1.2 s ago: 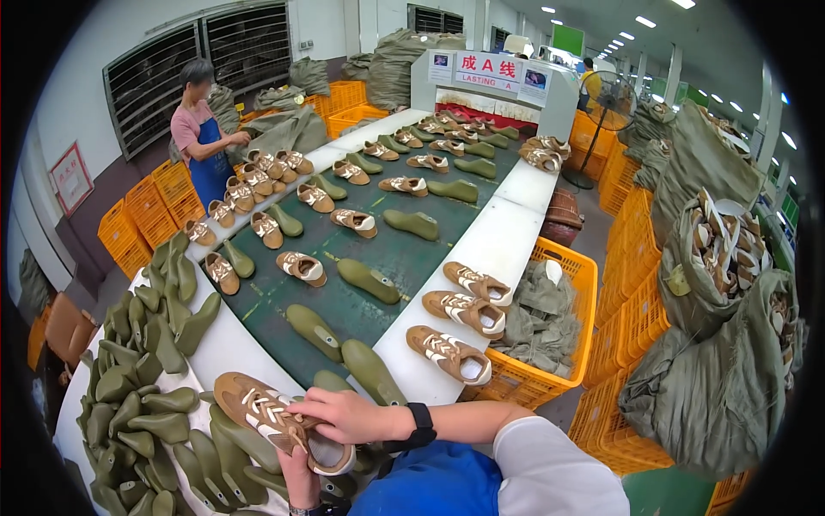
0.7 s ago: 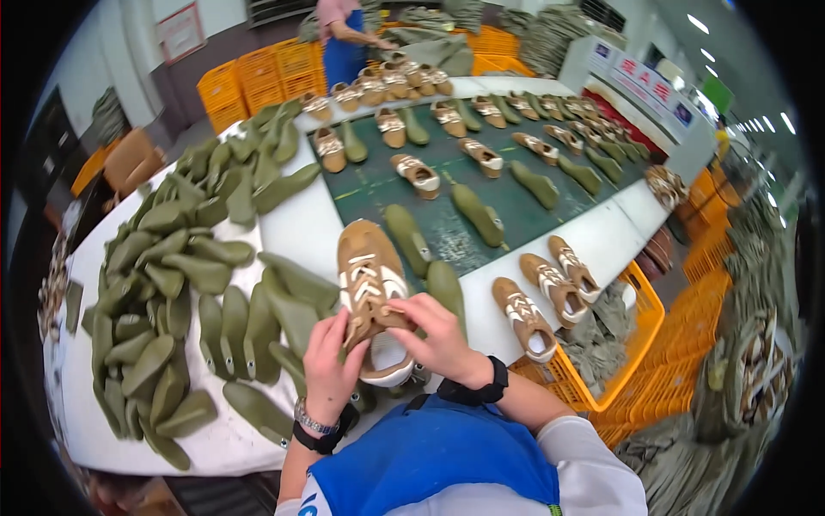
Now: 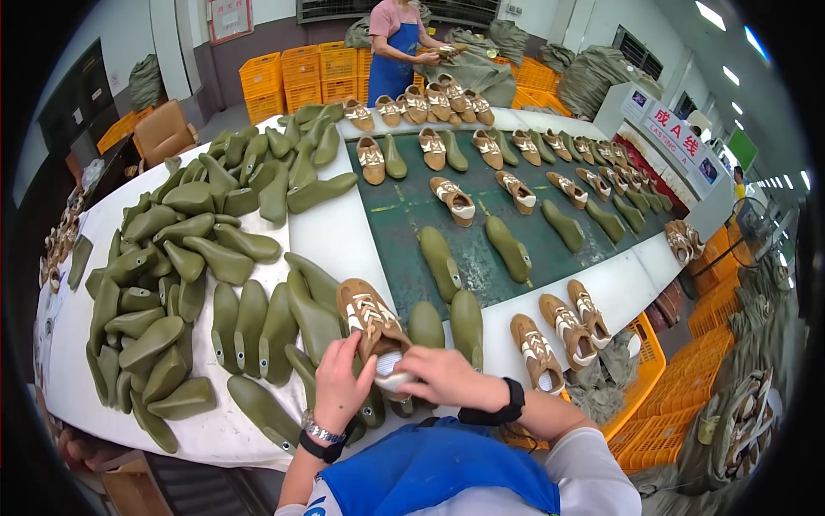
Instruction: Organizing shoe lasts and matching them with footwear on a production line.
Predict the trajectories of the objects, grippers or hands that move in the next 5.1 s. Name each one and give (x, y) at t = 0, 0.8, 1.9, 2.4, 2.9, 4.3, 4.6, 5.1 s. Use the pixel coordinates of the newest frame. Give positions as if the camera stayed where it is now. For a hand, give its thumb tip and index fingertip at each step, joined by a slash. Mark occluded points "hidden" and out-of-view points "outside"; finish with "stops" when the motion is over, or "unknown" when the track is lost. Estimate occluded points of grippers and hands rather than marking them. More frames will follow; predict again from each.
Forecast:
brown and white sneaker: (376, 335) (394, 209) stops
green shoe last: (183, 399) (183, 399) (183, 399) (183, 399) (185, 391) (367, 279) (320, 233) (307, 209)
green shoe last: (155, 424) (155, 424) (155, 424) (155, 424) (155, 424) (185, 419) (205, 425) (237, 387)
green shoe last: (264, 412) (268, 412) (273, 411) (294, 392) stops
green shoe last: (467, 329) (467, 329) (459, 339) (457, 339) (462, 337) (453, 357) stops
left hand: (367, 363)/(354, 339) (261, 415)/(248, 402) (293, 430)/(259, 414) (326, 424)/(289, 401) (201, 380)/(194, 402) (214, 431)/(211, 437) (231, 441)/(229, 446) (251, 429)/(236, 411)
right hand: (405, 385)/(399, 363) (444, 271)/(451, 256) (463, 365)/(466, 334) (464, 360)/(460, 327) (463, 357)/(463, 325) (382, 281)/(371, 283) (324, 231)/(320, 242) (277, 290)/(270, 309)

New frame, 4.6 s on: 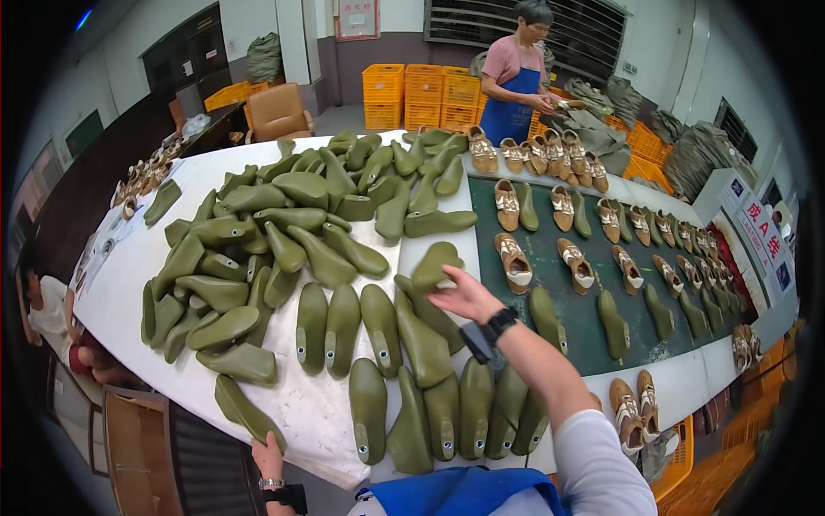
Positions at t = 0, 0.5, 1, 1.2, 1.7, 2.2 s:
green shoe last: (433, 267) (425, 239) stops
green shoe last: (247, 410) (314, 400) (475, 274) (461, 265) (421, 263) (421, 263)
left hand: (269, 434)/(264, 436) (314, 443)/(304, 422) (330, 381)/(325, 356) (327, 387)/(322, 369) (308, 368)/(296, 342) (307, 340)/(288, 320)
right hand: (443, 268)/(432, 277) (388, 318)/(369, 331) (488, 283)/(488, 275) (445, 277)/(466, 263) (453, 307)/(448, 298) (489, 290)/(488, 278)

